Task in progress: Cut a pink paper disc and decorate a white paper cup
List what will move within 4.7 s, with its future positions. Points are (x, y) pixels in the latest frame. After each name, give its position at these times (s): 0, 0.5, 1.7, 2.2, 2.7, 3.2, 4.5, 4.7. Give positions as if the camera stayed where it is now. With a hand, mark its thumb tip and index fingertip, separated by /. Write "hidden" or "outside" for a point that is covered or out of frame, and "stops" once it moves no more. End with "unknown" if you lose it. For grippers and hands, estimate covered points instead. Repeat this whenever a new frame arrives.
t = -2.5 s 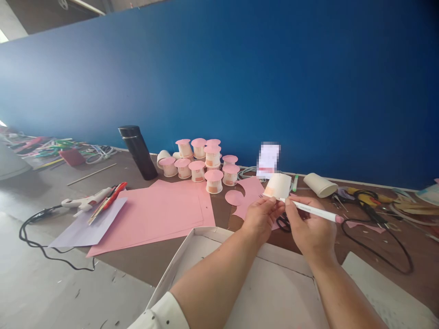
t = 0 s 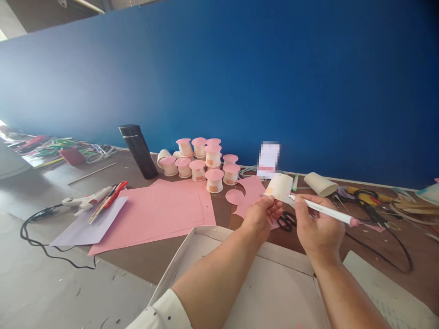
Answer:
white marker with pink end: (324, 210) (314, 208) (315, 208) (320, 209) (315, 208) (316, 207) (317, 208) (321, 209)

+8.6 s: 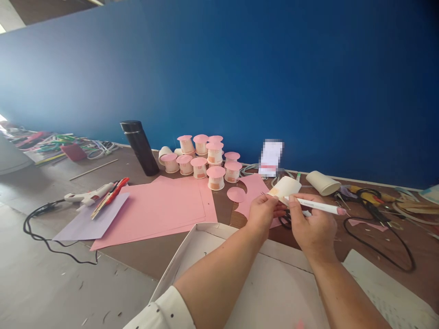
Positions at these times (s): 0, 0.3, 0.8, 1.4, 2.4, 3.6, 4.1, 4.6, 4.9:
white marker with pink end: (316, 205) (315, 205) (321, 205) (315, 205) (329, 210) (330, 206) (320, 213) (316, 210) (314, 210)
left hand: (278, 197)/(278, 200) (278, 197)/(278, 200) (280, 196)/(278, 202) (280, 196)/(278, 202) (270, 196)/(275, 196) (281, 197)/(283, 199) (278, 195)/(282, 197) (285, 193)/(283, 199) (286, 194)/(284, 199)
right hand: (292, 198)/(293, 198) (291, 198)/(293, 198) (296, 197)/(298, 197) (292, 198)/(294, 198) (307, 193)/(304, 189) (319, 194)/(323, 183) (294, 198)/(295, 196) stops

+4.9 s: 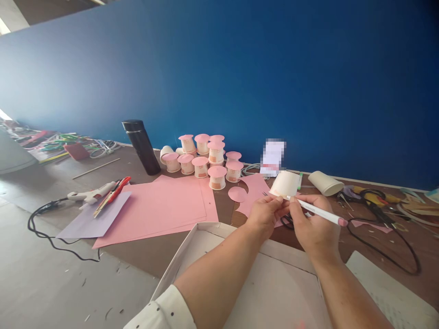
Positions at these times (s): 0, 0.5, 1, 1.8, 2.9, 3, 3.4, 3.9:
white paper cup: (285, 185) (284, 184) (284, 185) (285, 187) (295, 191) stops
white marker with pink end: (316, 210) (316, 211) (317, 210) (329, 208) (318, 206) stops
left hand: (288, 194)/(286, 200) (287, 193)/(285, 200) (286, 194)/(286, 199) (283, 196)/(285, 200) (295, 200)/(294, 206) (295, 200)/(295, 206) (294, 200)/(296, 206) (289, 199)/(293, 203)
right hand: (293, 199)/(297, 199) (292, 200)/(296, 200) (293, 200)/(296, 199) (308, 192)/(319, 186) (298, 192)/(302, 189) (299, 192)/(302, 189) (300, 192)/(303, 189) (301, 193)/(306, 189)

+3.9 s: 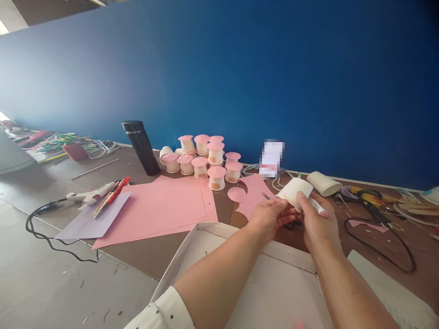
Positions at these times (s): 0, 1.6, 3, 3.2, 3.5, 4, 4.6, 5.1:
white paper cup: (295, 192) (269, 189) (269, 202) (269, 202) (269, 202) (269, 202) (269, 202) (282, 196)
white marker with pink end: (317, 206) (326, 208) (343, 209) (330, 208) (321, 207) (317, 210) (294, 198) (313, 198)
left hand: (287, 199)/(292, 203) (260, 195)/(263, 194) (261, 211)/(256, 199) (255, 212)/(251, 201) (251, 210)/(249, 204) (253, 210)/(251, 201) (252, 214)/(250, 205) (254, 197)/(251, 191)
right hand: (300, 193)/(304, 189) (311, 203)/(319, 193) (330, 202)/(338, 198) (316, 202)/(326, 199) (308, 203)/(317, 203) (307, 203)/(315, 204) (277, 197)/(289, 187) (296, 192)/(299, 182)

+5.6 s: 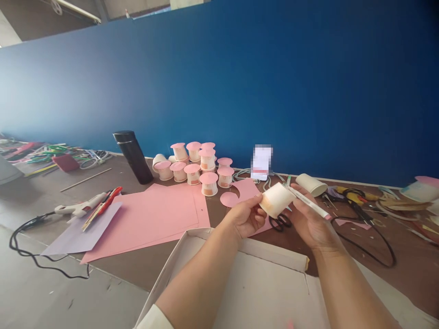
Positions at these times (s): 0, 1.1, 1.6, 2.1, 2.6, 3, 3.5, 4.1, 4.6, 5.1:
white paper cup: (276, 199) (261, 198) (264, 199) (266, 200) stops
white marker with pink end: (309, 202) (315, 214) (302, 213) stops
left hand: (263, 194)/(265, 198) (257, 194)/(258, 192) (262, 197)/(264, 195) (263, 197)/(266, 195) (265, 197)/(267, 196) (266, 197)/(268, 196) stops
right hand: (296, 198)/(293, 185) (296, 197)/(290, 187) (281, 200)/(283, 198) (282, 200)/(284, 198) stops

